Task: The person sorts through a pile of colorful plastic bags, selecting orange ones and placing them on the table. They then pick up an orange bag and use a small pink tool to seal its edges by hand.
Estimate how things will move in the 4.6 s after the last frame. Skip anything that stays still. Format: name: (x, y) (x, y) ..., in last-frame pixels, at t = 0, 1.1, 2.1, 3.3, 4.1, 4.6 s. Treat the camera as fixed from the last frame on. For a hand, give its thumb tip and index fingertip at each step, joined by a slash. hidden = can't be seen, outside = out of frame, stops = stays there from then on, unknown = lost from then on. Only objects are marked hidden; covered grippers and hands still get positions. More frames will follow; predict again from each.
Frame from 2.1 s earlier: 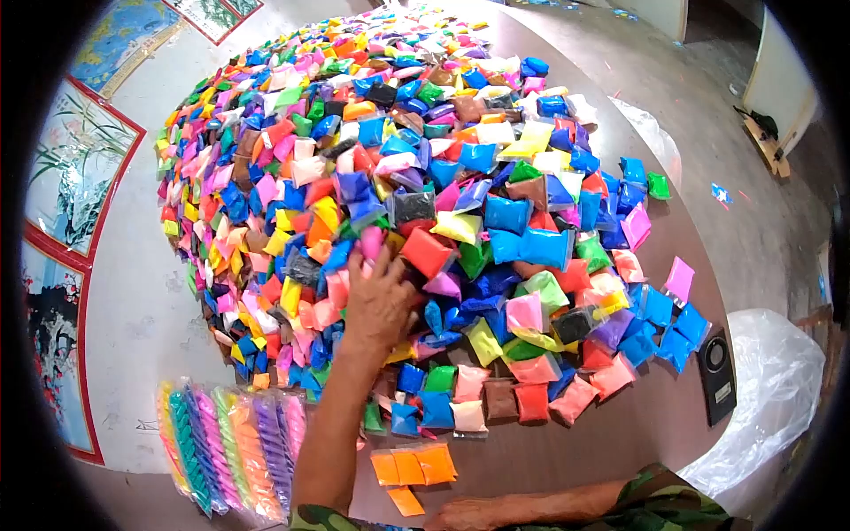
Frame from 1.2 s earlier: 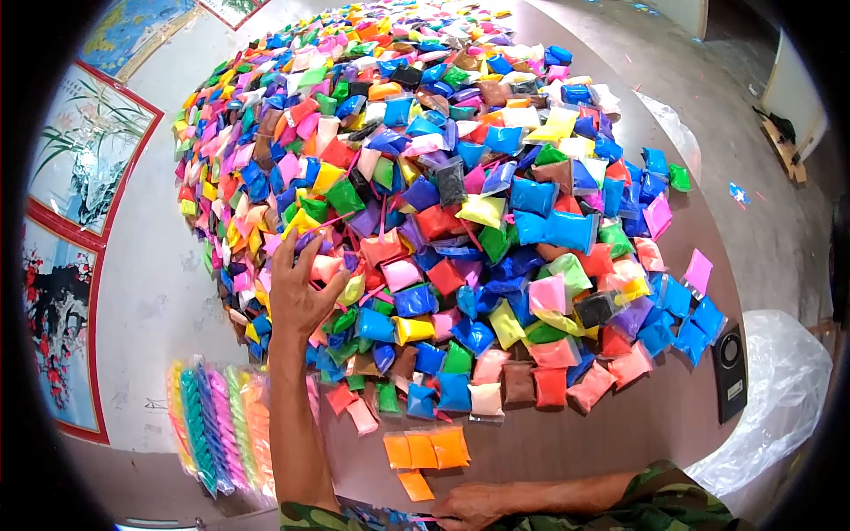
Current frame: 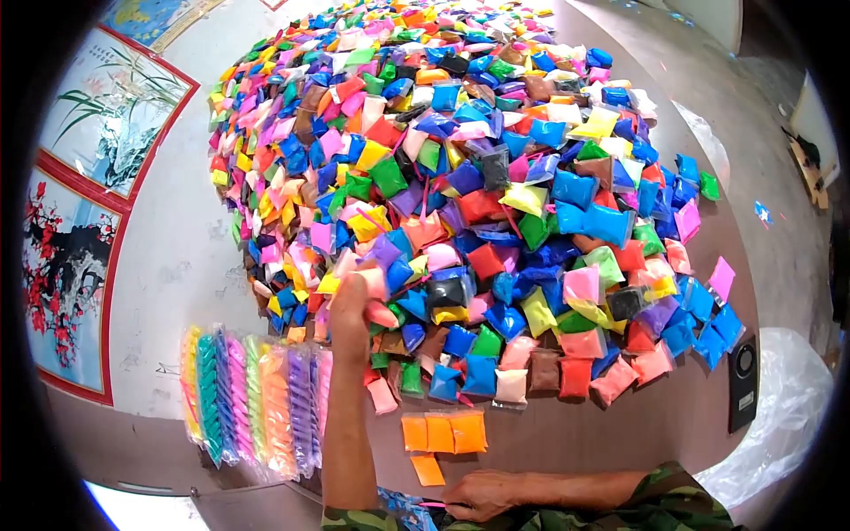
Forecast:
orange plastic bag: hidden hidden (395, 155) (393, 217) stops
left hand: (354, 275)/(373, 262) (312, 278)/(327, 283) (467, 210)/(421, 176) (397, 255)/(383, 242) (381, 230)/(383, 229) (371, 269)/(379, 282)

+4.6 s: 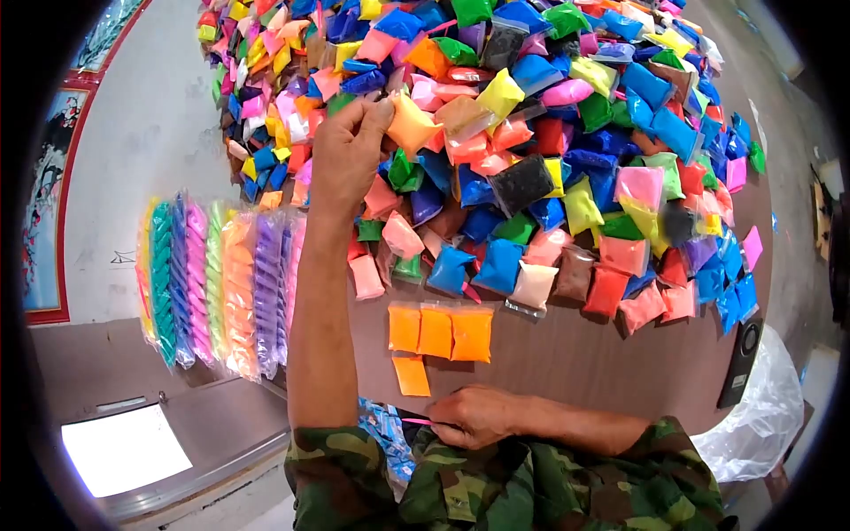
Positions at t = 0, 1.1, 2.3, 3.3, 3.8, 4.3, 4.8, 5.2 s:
orange plastic bag: (428, 57) (393, 57) (440, 452) (466, 454) (462, 443) (453, 440) (464, 449) (465, 459)
small pink tool: (418, 421) (418, 423) (449, 440) (457, 449) (466, 435) (464, 440) (464, 439) (466, 450)
left hand: (390, 101)/(394, 123) (383, 64)/(375, 56) (431, 466)/(427, 447) (448, 451)/(449, 445) (447, 451)/(451, 441) (452, 449)/(450, 439) (445, 446)/(448, 441) (446, 451)/(450, 447)
right hand: (439, 431)/(451, 426) (439, 434)/(435, 424) (445, 462)/(451, 446) (452, 473)/(469, 452) (458, 458)/(459, 440) (456, 457)/(453, 439) (457, 457)/(475, 449) (458, 465)/(472, 456)

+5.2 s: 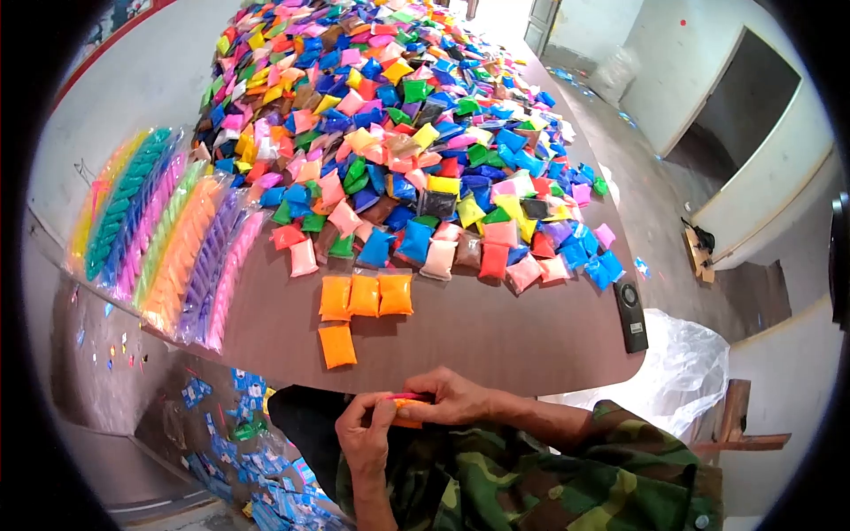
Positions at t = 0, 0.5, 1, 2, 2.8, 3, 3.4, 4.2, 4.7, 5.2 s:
orange plastic bag: (406, 412) (439, 351) (439, 334) (429, 324) (429, 349) (411, 356) (444, 351) (447, 357) stops
small pink tool: (406, 396) (456, 339) (453, 321) (450, 321) (442, 332) (446, 318) (453, 303) (464, 284) (461, 292) (449, 305)
left hand: (386, 398)/(388, 400) (424, 362)/(420, 358) (449, 340)/(436, 328) (436, 335)/(427, 334) (423, 346)/(417, 345) (411, 361)/(402, 357) (432, 358)/(424, 354) (448, 324)/(450, 311) (437, 336)/(438, 327) (436, 334)/(438, 322)
right hand: (402, 411)/(413, 410) (447, 350)/(452, 350) (452, 334)/(450, 340) (449, 331)/(438, 330) (446, 339)/(441, 338) (450, 329)/(443, 314) (461, 311)/(450, 306) (471, 289)/(458, 289) (469, 300)/(458, 301) (459, 312)/(452, 309)

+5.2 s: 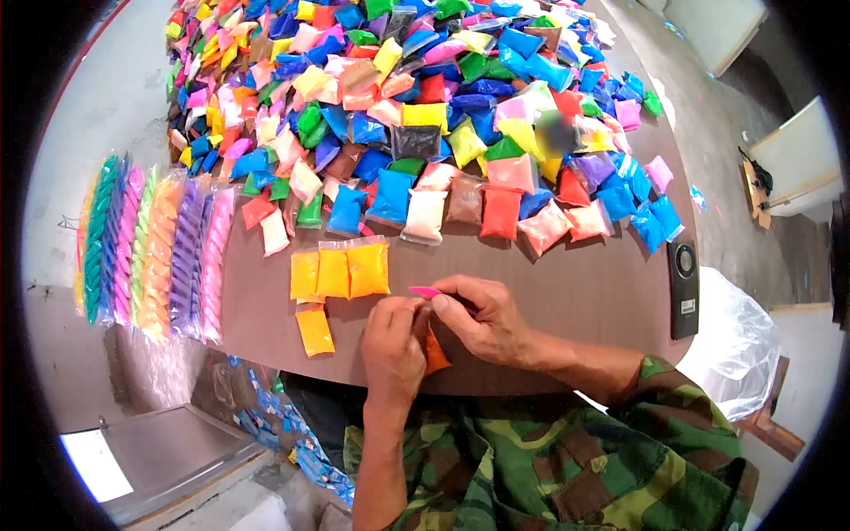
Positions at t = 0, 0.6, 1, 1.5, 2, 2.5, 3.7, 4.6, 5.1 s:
orange plastic bag: (434, 350) (435, 353) (428, 352) (409, 337) (406, 342) (411, 348) (403, 349) (412, 343) (405, 349)
small pink tool: (425, 292) (425, 299) (427, 305) (423, 334) (390, 368) (401, 353) (394, 330) (413, 322) (400, 343)
left hand: (419, 320)/(419, 306) (421, 327)/(416, 313) (404, 333)/(404, 312) (422, 362)/(406, 345) (382, 385)/(379, 386) (395, 366)/(390, 363) (386, 339)/(382, 338) (400, 331)/(394, 330) (390, 350)/(386, 351)
right hand: (437, 303)/(431, 295) (438, 317)/(432, 303) (428, 329)/(426, 311) (427, 343)/(425, 344) (426, 384)/(420, 366) (429, 376)/(428, 363) (431, 383)/(417, 378) (426, 375)/(420, 372) (423, 375)/(416, 363)

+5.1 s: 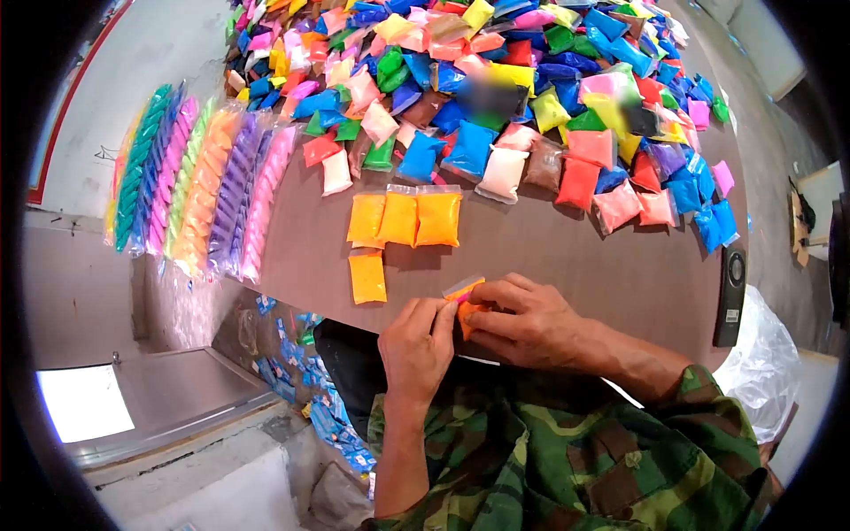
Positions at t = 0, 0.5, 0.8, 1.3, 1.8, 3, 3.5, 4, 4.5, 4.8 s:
orange plastic bag: (467, 305) (469, 305) (467, 311) (459, 309) (459, 309) (473, 329) (496, 319) (500, 306) stops
small pink tool: (461, 300) (463, 312) (450, 294) (432, 302) (423, 305) (403, 374) (477, 330) (493, 294) (500, 296) (491, 286)
left hand: (449, 306)/(444, 307) (456, 321)/(447, 325) (445, 301)/(436, 308) (429, 313)/(423, 320) (421, 315)/(415, 324) (399, 387)/(397, 385) (472, 338)/(464, 334) (481, 297)/(471, 299) (489, 297)/(478, 298) (483, 292)/(471, 293)
right hand: (481, 337)/(478, 322) (483, 331)/(481, 315) (481, 332)/(483, 314) (481, 328)/(479, 315) (480, 327)/(478, 314) (486, 337)/(489, 319) (521, 323)/(521, 303) (510, 326)/(508, 310) (513, 326)/(512, 310) (509, 326)/(516, 306)

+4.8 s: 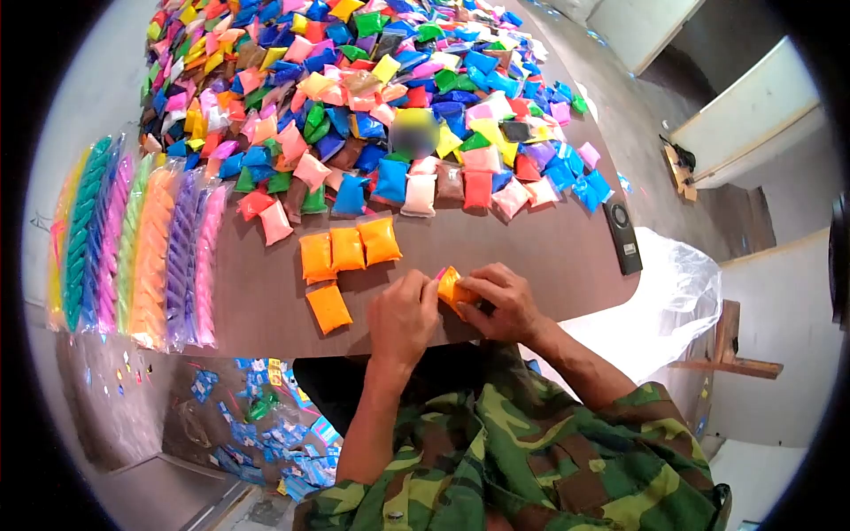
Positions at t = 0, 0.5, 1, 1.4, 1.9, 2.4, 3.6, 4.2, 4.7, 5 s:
orange plastic bag: (454, 289) (454, 291) (456, 295) (453, 299) (458, 300) (457, 297) (461, 297) (469, 279) stops
small pink tool: (440, 276) (459, 294) (454, 305) (449, 313) (437, 304) (427, 301) (427, 287) (401, 322) (275, 290) (266, 284)
left hand: (435, 282)/(425, 288) (451, 302)/(441, 307) (451, 312)/(443, 320) (450, 318)/(440, 324) (433, 314)/(426, 322) (428, 309)/(419, 318) (426, 296)/(418, 304) (399, 334)/(392, 337) (274, 302)/(272, 304) (266, 295)/(266, 299)
right hand: (462, 304)/(463, 285) (467, 301)/(467, 282) (467, 299)/(473, 285) (464, 299)/(466, 282) (463, 300)/(472, 285) (460, 303)/(469, 284) (464, 305)/(469, 284) (468, 331)/(465, 289) stops

